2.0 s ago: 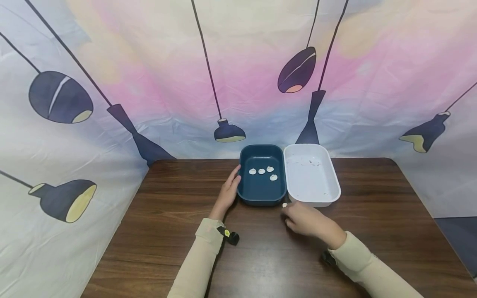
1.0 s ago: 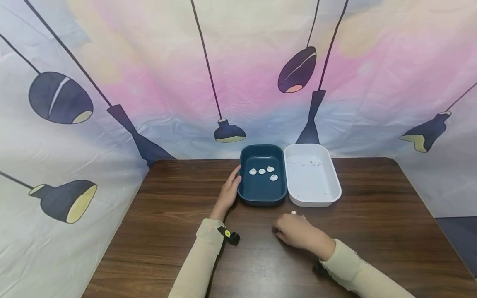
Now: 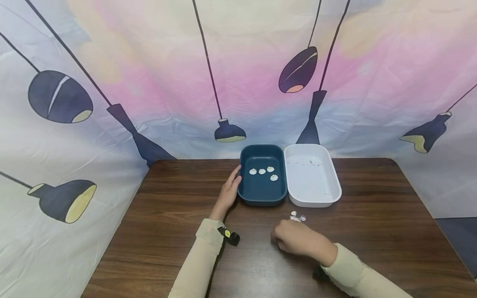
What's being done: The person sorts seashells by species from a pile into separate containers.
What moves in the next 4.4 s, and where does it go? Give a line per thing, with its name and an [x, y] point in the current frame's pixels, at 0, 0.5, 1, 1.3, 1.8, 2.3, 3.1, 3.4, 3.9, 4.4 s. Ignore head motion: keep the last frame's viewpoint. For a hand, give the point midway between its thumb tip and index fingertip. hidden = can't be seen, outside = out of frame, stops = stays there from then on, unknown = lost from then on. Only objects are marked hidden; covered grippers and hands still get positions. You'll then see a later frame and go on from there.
right hand: [273, 244] [273, 228] [262, 212] [258, 205] [256, 196] [256, 195] [259, 191] [263, 185] [277, 183] [285, 197]

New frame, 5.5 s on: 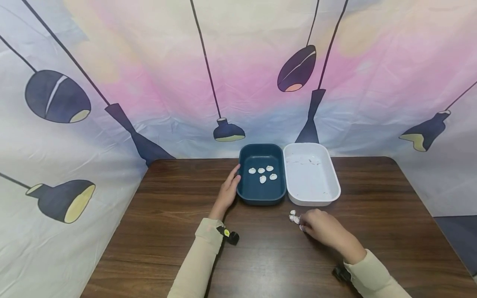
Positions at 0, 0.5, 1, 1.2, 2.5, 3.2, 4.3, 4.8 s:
right hand: [297, 230] [297, 235] [297, 237] [297, 240] [298, 217] [299, 196] [292, 185] [289, 178]

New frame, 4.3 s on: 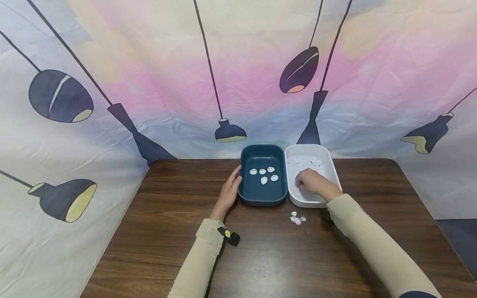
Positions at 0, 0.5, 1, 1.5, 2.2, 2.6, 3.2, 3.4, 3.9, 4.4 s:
right hand: [294, 186] [290, 179] [291, 179] [294, 187] [295, 221] [297, 224] [299, 225] [300, 227] stops

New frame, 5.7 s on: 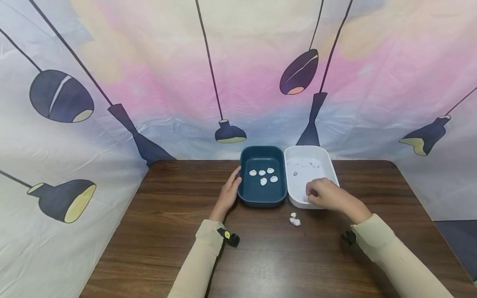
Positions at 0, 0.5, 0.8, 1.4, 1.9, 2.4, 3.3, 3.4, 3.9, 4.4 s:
right hand: [305, 198] [302, 195] [301, 194] [297, 185] [297, 187] [301, 183] [292, 218] [290, 224] [288, 230] [294, 232]

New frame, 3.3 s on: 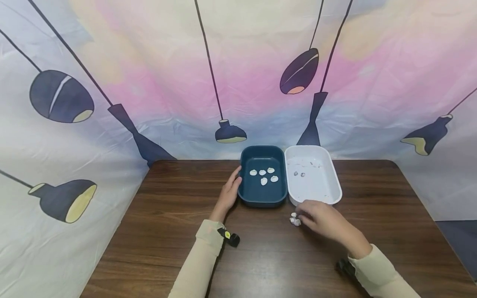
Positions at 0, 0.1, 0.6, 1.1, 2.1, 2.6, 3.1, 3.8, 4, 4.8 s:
right hand: [292, 218] [291, 224] [288, 230] [294, 232] [297, 230] [300, 234] [298, 233] [300, 229] [301, 223] [305, 191]

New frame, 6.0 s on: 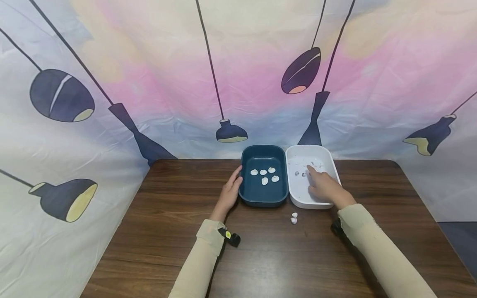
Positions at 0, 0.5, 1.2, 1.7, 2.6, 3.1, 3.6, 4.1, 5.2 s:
right hand: [305, 176] [305, 176] [294, 203] [289, 224] [289, 236] [295, 238] [295, 224] [298, 202] [293, 189]

